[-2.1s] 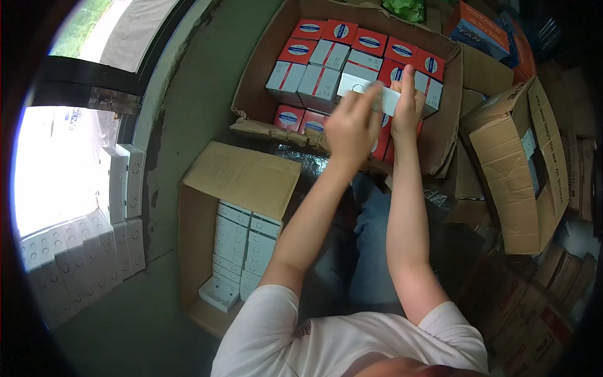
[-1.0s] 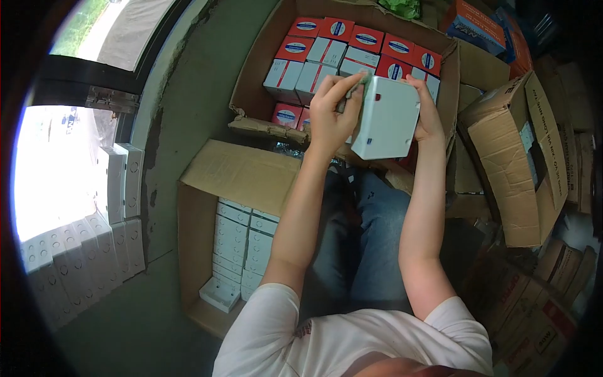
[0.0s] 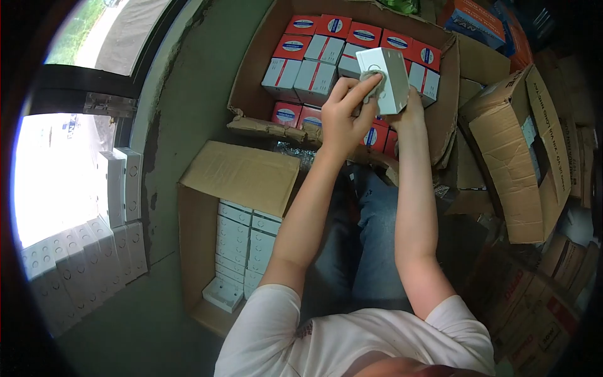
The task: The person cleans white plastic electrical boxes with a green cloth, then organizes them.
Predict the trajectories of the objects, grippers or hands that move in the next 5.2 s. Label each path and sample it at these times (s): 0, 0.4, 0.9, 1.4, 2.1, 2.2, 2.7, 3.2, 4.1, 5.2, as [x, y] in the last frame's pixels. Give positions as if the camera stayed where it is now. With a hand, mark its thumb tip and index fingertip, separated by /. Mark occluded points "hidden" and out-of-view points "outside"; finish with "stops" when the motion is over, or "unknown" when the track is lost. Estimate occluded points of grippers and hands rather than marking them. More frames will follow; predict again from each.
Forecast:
white plastic electrical box: [386, 80] [379, 83] [371, 81] [370, 70] [357, 61] [359, 65] [355, 53] [359, 60] [388, 48] [351, 58]
green cloth: [371, 89] [345, 73] [332, 67] [339, 68] [347, 70] [349, 71] [361, 72] [372, 75] [314, 65] [385, 68]
left hand: [368, 101]/[378, 78] [347, 91]/[349, 64] [345, 90]/[345, 64] [352, 94]/[359, 71] [352, 87]/[361, 65] [335, 82]/[334, 60] [353, 82]/[354, 66] [367, 81]/[371, 67] [321, 72]/[312, 61] [381, 87]/[379, 57]
right hand: [401, 78]/[386, 71] [405, 75]/[390, 71] [402, 74]/[384, 68] [402, 78]/[381, 70] [390, 65]/[371, 60] [389, 66]/[372, 61] [377, 59]/[361, 57] [397, 56]/[376, 55] [422, 58]/[407, 45] [397, 54]/[373, 51]

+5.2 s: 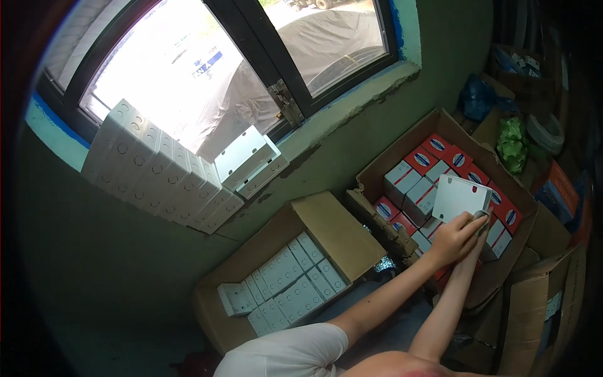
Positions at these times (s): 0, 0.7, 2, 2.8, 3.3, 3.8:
white plastic electrical box: [462, 200] [464, 202] [462, 208] [469, 204] [473, 207] [487, 213]
green cloth: [481, 221] [444, 190] [446, 191] [452, 195] [445, 196] [450, 214]
left hand: [472, 233]/[482, 213] [446, 205]/[448, 183] [445, 202]/[447, 180] [452, 209]/[456, 187] [445, 202]/[444, 184] [455, 201]/[458, 216]
right hand: [491, 212]/[478, 202] [490, 208]/[477, 196] [485, 208]/[473, 199] [498, 211]/[486, 199] [504, 215]/[493, 202] [501, 229]/[499, 213]

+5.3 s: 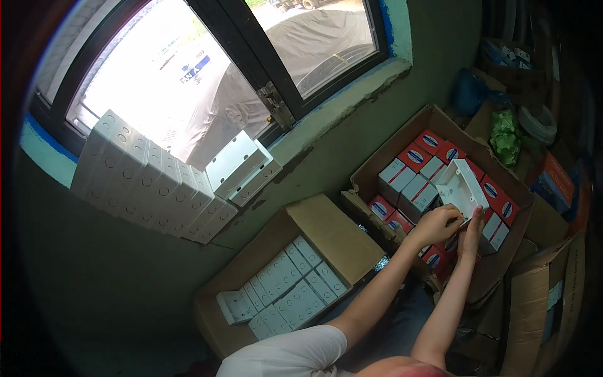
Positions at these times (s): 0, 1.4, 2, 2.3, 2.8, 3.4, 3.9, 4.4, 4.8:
white plastic electrical box: [461, 189] [457, 191] [453, 191] [457, 192] [456, 197] [454, 199] stops
green cloth: [452, 221] [451, 228] [450, 221] [452, 208] [450, 222] hidden hidden hidden hidden
left hand: [459, 224]/[460, 220] [462, 218]/[461, 218] [453, 214]/[452, 207] [453, 215]/[452, 210] [452, 224]/[453, 219] [453, 226]/[453, 223] stops
right hand: [482, 207]/[472, 200] [464, 208]/[463, 201] [459, 205]/[457, 200] [466, 206]/[463, 201] [460, 209]/[464, 203] [456, 212]/[464, 201] [452, 211]/[457, 204] [458, 210]/[458, 207] [460, 211]/[459, 207]

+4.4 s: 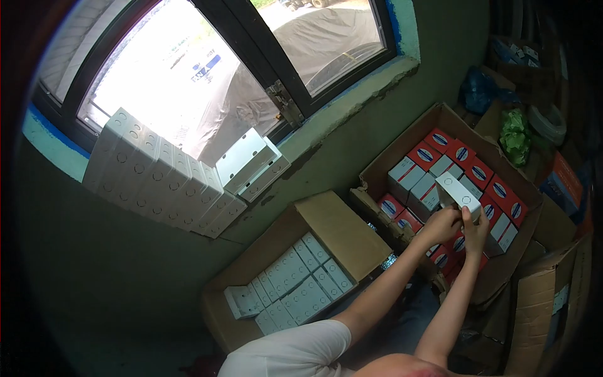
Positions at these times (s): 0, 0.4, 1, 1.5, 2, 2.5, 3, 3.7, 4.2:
white plastic electrical box: [457, 196] [458, 196] [456, 195] [460, 198] [471, 201] [472, 204] [466, 199] [478, 189] [482, 192]
green cloth: hidden hidden [438, 193] [444, 197] [454, 201] [446, 195] [441, 196] [464, 209] [471, 217]
left hand: [460, 224]/[461, 220] [458, 226]/[464, 223] [441, 209]/[443, 202] [447, 213]/[450, 208] [448, 210]/[449, 200] [446, 204]/[442, 191] [445, 200]/[441, 192] [464, 222]/[470, 207] [466, 234]/[478, 222]
right hand: [465, 209]/[466, 206] [467, 209]/[467, 205] [464, 208]/[464, 205] [469, 208]/[468, 207] [484, 201]/[478, 206] [492, 202]/[482, 204] [492, 208]/[486, 197] [473, 208]/[481, 199] [478, 211]/[486, 203]

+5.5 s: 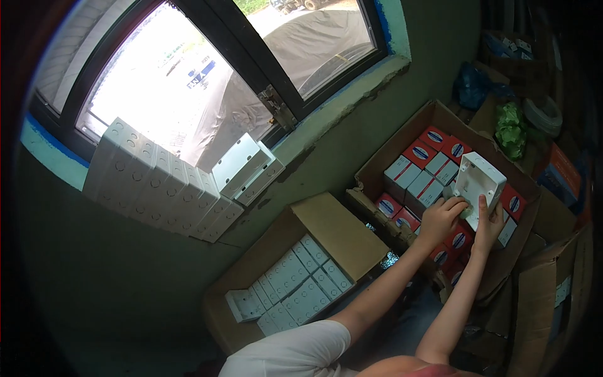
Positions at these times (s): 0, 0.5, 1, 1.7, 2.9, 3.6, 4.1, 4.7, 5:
white plastic electrical box: [479, 189] [472, 195] [480, 209] [476, 182] [475, 201] [474, 201] [472, 202] [474, 201] [483, 206]
left hand: [457, 216]/[465, 205] [459, 228]/[467, 217] [464, 241]/[469, 232] [464, 220]/[468, 201] [454, 219]/[464, 211] [453, 222]/[463, 216] [453, 222]/[461, 215] [452, 217]/[461, 208] [451, 215]/[456, 195]
right hand: [484, 197]/[488, 192] [473, 200]/[484, 198] [485, 205]/[498, 206] [485, 197]/[487, 193] [491, 199]/[489, 203] [485, 200]/[486, 203] [482, 198]/[485, 202] [489, 198]/[488, 202] [497, 202]/[495, 206]

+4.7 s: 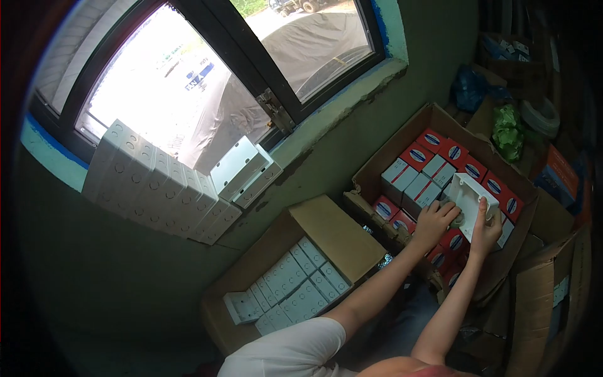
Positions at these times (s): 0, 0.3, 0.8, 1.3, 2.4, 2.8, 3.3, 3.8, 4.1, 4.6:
white plastic electrical box: [471, 204] [480, 208] [464, 205] [454, 206] [467, 204] [462, 198] [466, 199] [454, 194] [443, 195] [424, 216]
green cloth: [454, 216] [451, 209] [461, 212] [455, 211] [468, 227] [449, 200] [452, 201] [444, 195] [444, 199] [419, 227]
left hand: [449, 219]/[458, 210] [448, 217]/[453, 197] [454, 227]/[462, 203] [449, 228]/[459, 201] [463, 235]/[463, 228] [454, 216]/[450, 202] [458, 217]/[455, 211] [457, 214]/[455, 199] [451, 216]/[450, 199] [425, 230]/[423, 231]
right hand: [485, 200]/[485, 204] [493, 203]/[492, 208] [479, 199]/[476, 202] [471, 200]/[467, 201] [483, 202]/[481, 206] [471, 197]/[472, 198] [475, 197]/[476, 198] [464, 196]/[466, 196] [461, 195]/[458, 198] [430, 216]/[441, 215]

